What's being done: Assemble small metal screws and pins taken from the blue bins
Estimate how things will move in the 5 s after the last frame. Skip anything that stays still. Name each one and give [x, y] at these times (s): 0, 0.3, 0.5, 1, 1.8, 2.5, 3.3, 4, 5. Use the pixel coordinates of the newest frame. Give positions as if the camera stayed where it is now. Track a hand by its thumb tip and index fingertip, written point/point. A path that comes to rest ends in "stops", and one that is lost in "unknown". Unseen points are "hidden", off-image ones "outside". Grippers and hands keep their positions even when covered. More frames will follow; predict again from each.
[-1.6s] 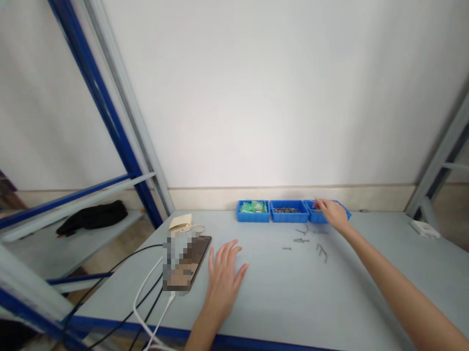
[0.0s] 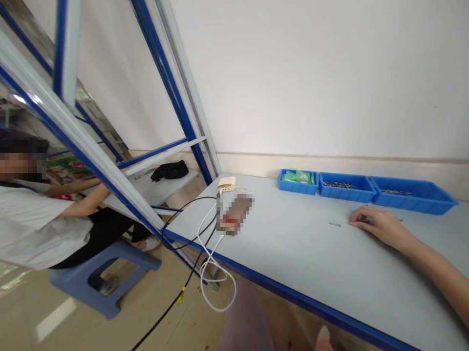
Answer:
smartphone: [235, 214] [235, 214] [237, 213] [238, 210] [237, 231] [238, 229] [238, 231] [239, 231] [234, 211]
right hand: [351, 221]/[353, 223] [350, 220]/[353, 223] [350, 217]/[352, 219] [349, 217]/[349, 219] [344, 223]/[339, 220] [346, 221]/[338, 218] [345, 220]/[337, 218] [345, 218]/[335, 217] [346, 209]/[345, 208]

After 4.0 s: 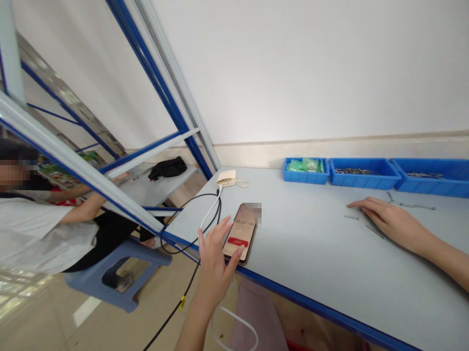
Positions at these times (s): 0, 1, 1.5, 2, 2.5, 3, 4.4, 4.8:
smartphone: [241, 232] [235, 207] stops
small metal screw: hidden [368, 201] [351, 209] [351, 202] [356, 205] [352, 202] [350, 201] [355, 200]
left hand: [237, 246]/[231, 225] [294, 220]/[292, 202] [353, 218]/[345, 213] [348, 207]/[346, 209] [350, 204]/[345, 207] [349, 200]/[342, 212] [351, 196]/[345, 209] [358, 201]/[350, 206]
right hand: [363, 210]/[349, 208] [367, 200]/[364, 199] [358, 201]/[353, 201] [356, 200]/[349, 201] [355, 201]/[351, 205] [356, 203]/[350, 202] [355, 203]/[349, 204] [359, 200]/[356, 212]

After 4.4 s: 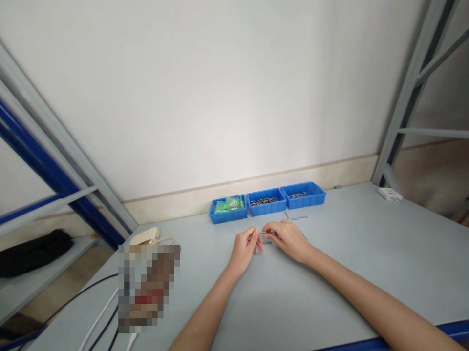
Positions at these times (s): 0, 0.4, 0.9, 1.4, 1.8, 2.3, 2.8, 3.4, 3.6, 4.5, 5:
small metal screw: [262, 233] [263, 231] [259, 233] [261, 232] [262, 232] [263, 232] [288, 192] hidden hidden hidden hidden
small metal screw: [267, 243] [267, 243] [267, 243] [267, 243] [267, 243] [267, 243] [267, 243] [265, 242] [264, 242] [265, 232] [264, 234]
left hand: [260, 229]/[261, 242] [264, 232]/[263, 238] [261, 229]/[258, 243] [260, 231]/[260, 240] [261, 233]/[261, 241] [262, 232]/[261, 241] [263, 236]/[258, 230] [262, 241]/[262, 244] [263, 240]/[261, 243] [262, 232]/[263, 243] [263, 232]/[264, 242]
right hand: [265, 234]/[263, 235] [265, 230]/[268, 241] [264, 237]/[262, 236] [264, 234]/[264, 240] [265, 232]/[265, 241] [265, 232]/[268, 243] [286, 191]/[288, 193] [266, 247]/[266, 243] [267, 243]/[268, 243] [266, 231]/[268, 238] [266, 232]/[268, 239]

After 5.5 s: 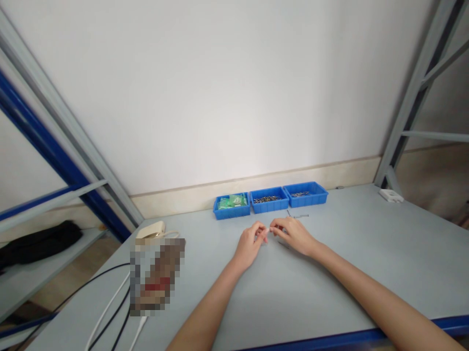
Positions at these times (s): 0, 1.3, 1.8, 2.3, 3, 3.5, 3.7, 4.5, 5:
small metal screw: [267, 230] [265, 231] [298, 192] hidden hidden hidden hidden hidden hidden
small metal screw: hidden hidden hidden [297, 214] [271, 235] [269, 235] [269, 234] [267, 230] [268, 229]
left hand: [268, 229]/[267, 238] [265, 227]/[262, 243] [256, 220]/[259, 236] [260, 224]/[261, 240] [272, 241]/[269, 235] [269, 239]/[267, 239] [269, 236]/[266, 240] [264, 230]/[265, 238] [265, 232]/[267, 233]
right hand: [269, 228]/[271, 235] [267, 234]/[268, 236] [299, 193]/[299, 191] [298, 215]/[299, 212] [271, 232]/[275, 235] [268, 234]/[268, 235] [269, 233]/[270, 238] [270, 231]/[271, 237] [271, 229]/[280, 244]

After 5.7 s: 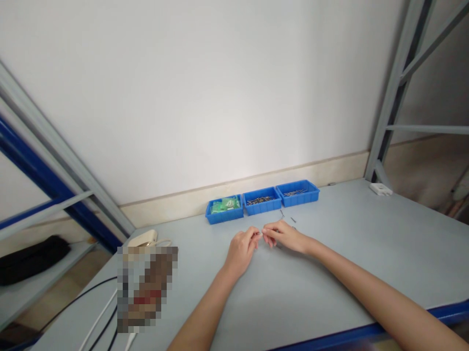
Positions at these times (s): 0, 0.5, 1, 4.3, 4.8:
right hand: [261, 231]/[268, 245] [260, 239]/[261, 243] [260, 233]/[267, 246] [293, 215]/[296, 210] [289, 210]/[290, 206]

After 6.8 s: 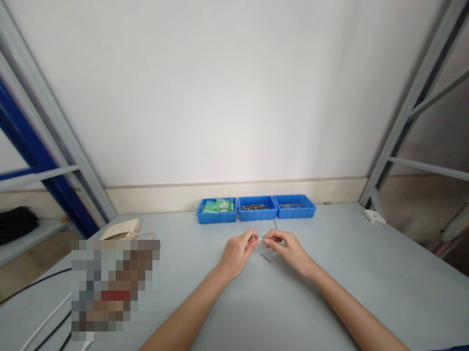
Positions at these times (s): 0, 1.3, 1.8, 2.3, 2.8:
left hand: [258, 239]/[257, 241] [258, 242]/[258, 255] [260, 242]/[261, 249] [260, 241]/[260, 245] [260, 242]/[258, 255]
right hand: [264, 240]/[265, 246] [265, 243]/[264, 245] [267, 239]/[272, 255] [265, 242]/[269, 253] [266, 241]/[267, 248]

